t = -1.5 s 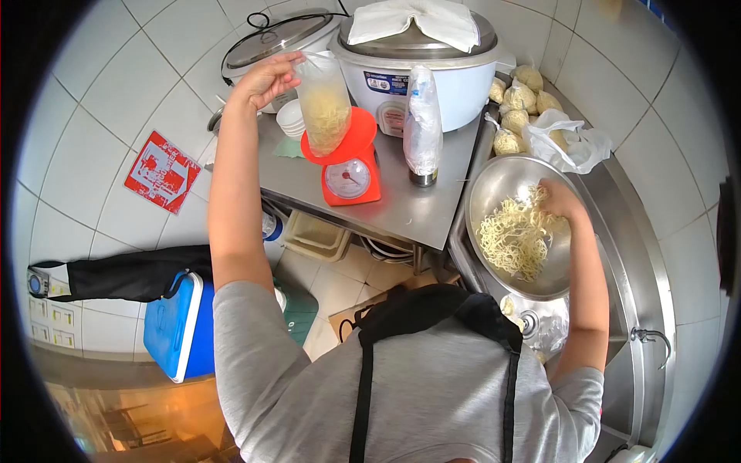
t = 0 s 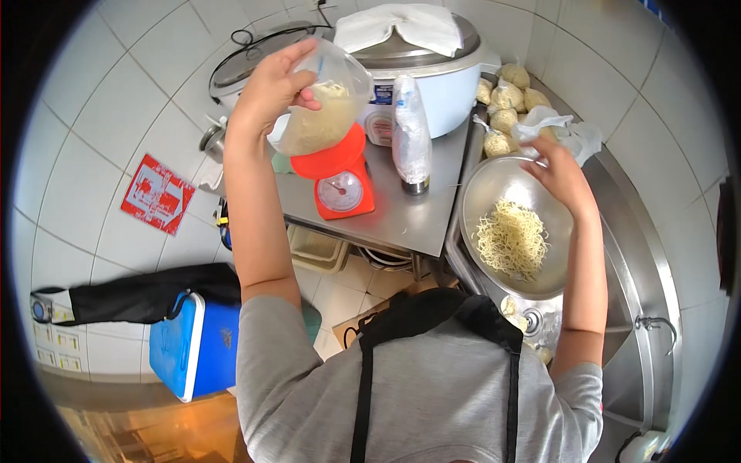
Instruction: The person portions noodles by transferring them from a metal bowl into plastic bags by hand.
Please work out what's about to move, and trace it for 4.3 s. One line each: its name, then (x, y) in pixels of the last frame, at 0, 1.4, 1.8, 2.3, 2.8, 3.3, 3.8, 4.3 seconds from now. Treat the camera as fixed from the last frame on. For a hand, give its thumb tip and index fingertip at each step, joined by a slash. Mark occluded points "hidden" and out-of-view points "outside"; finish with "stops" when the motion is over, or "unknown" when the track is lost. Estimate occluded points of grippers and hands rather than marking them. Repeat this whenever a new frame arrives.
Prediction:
clear plastic bag of noodles: (321, 110) (565, 238) (552, 222) (548, 222) (555, 236) (529, 248) (528, 241) (544, 216)
left hand: (312, 77)/(318, 48) (517, 179)/(519, 170) (562, 201)/(564, 180) (553, 170)/(549, 166) (499, 154)/(500, 159) (550, 251)/(552, 236) (551, 221)/(554, 213) (541, 163)/(545, 170)
right hand: (526, 168)/(524, 146) (566, 184)/(569, 187) (561, 177)/(563, 181) (556, 200)/(564, 191) (565, 208)/(570, 204) (539, 220)/(533, 214) (535, 203)/(541, 202) (547, 223)/(578, 205)

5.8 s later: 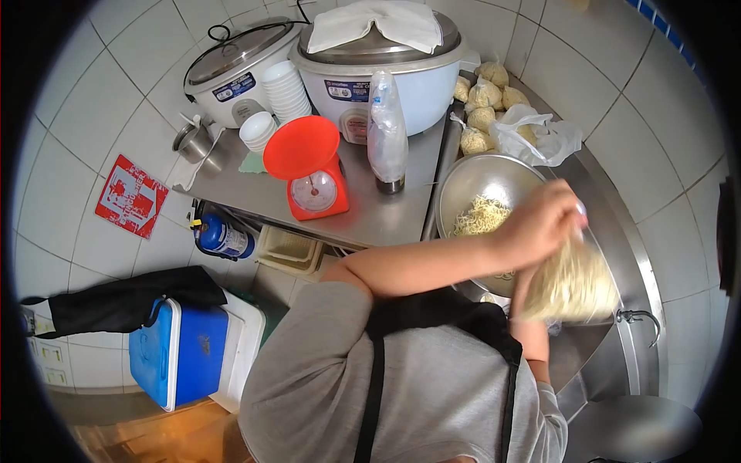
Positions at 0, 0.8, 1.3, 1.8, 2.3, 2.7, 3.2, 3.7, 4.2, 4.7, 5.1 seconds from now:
clear plastic bag of noodles: (570, 281) (535, 280) (539, 280) (523, 266) (509, 247) (495, 254) (518, 87) (514, 78) stops
left hand: (576, 222)/(568, 217) (541, 264)/(550, 253) (550, 260)/(549, 252) (523, 240)/(521, 236) (532, 237)/(526, 223) (518, 230)/(516, 226) (403, 198)/(405, 189) (388, 202)/(386, 196) (412, 165)/(366, 144) (408, 156)/(368, 138) (407, 167)/(368, 151)
right hand: (562, 212)/(564, 201) (561, 273)/(556, 279) (541, 265)/(555, 260) (527, 244)/(534, 243) (537, 220)/(541, 222) (524, 195)/(529, 202) (534, 57)/(537, 62) (528, 104)/(524, 104) (385, 93)/(378, 88) (378, 90)/(370, 87) (365, 86)/(358, 77)

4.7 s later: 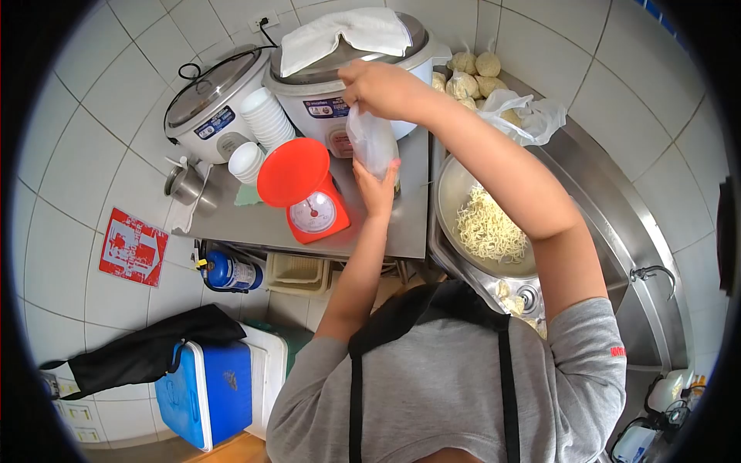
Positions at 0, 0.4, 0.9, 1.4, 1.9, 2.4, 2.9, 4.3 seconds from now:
clear plastic portion bag: (372, 137) (370, 135) (361, 124) (370, 105) outside (377, 208) (285, 300) (472, 176)
left hand: (399, 162)/(356, 151) (400, 172)/(359, 163) (400, 175)/(358, 162) (348, 148)/(360, 150) (366, 171)/(369, 174) (361, 274)/(359, 244) (284, 310)/(288, 318) (459, 190)/(454, 168)
right hand: (359, 103)/(350, 102) (346, 102)/(337, 95) (335, 76)/(345, 74) (365, 49)/(376, 57) outside (401, 73)/(388, 66) (318, 345)/(320, 317) (488, 254)/(477, 217)

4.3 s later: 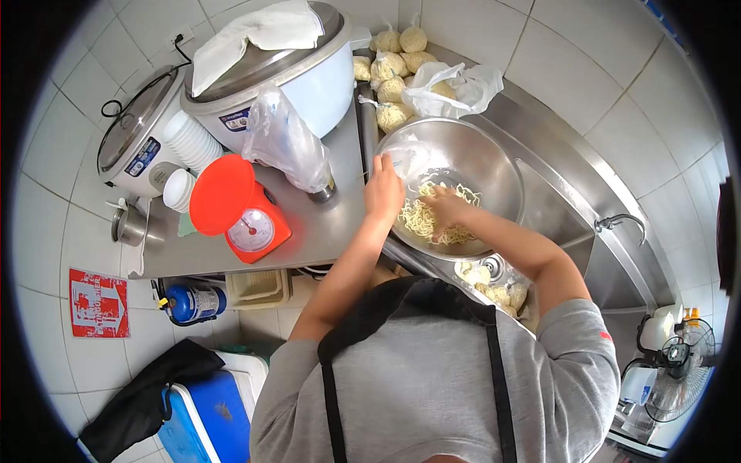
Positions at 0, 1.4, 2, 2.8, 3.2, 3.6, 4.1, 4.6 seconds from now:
clear plastic portion bag: (408, 160) (447, 192) (456, 188) (441, 188) (441, 164) (418, 156) (416, 175) (418, 176)
loose yellow noodles: (438, 214) (451, 182) (457, 197) (438, 196) (434, 175) (414, 166) (416, 184) (418, 184)
left hand: (396, 176)/(386, 155) (447, 189)/(446, 162) (456, 171)/(449, 144) (429, 155)/(435, 142) (428, 144)/(434, 125) (404, 136)/(403, 117) (402, 161)/(397, 142) (402, 164)/(397, 143)
right hand: (440, 235)/(421, 199) (450, 182)/(453, 176) (468, 167)/(473, 142) (475, 159)/(463, 150) (476, 174)/(477, 175) (422, 236)/(418, 234) (424, 226)/(433, 212) (439, 233)/(449, 222)

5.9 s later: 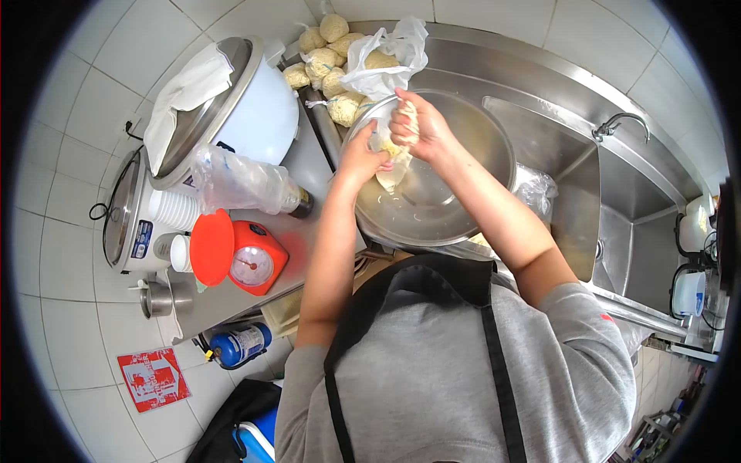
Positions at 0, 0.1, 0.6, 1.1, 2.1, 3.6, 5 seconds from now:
clear plastic portion bag: (390, 162) (392, 170) (394, 170) (243, 180) (214, 241) stops
loose yellow noodles: (391, 171) (393, 180) (393, 182) (272, 201) (208, 245) stops
white plastic bag with noodles: (384, 59) (384, 59) (384, 59) (384, 59) (384, 59) (396, 69) (495, 48)
left hand: (385, 153)/(374, 124) (388, 150)/(378, 122) (383, 161)/(374, 134) (148, 201)/(153, 150) (149, 229)/(148, 211) (318, 202)/(324, 195) (394, 35)/(400, 34)
right hand: (397, 98)/(402, 112) (384, 101)/(381, 115) (389, 140)/(383, 135) (420, 114)/(442, 112) (428, 110)/(434, 109) (380, 53)/(381, 46) (571, 53)/(569, 40)

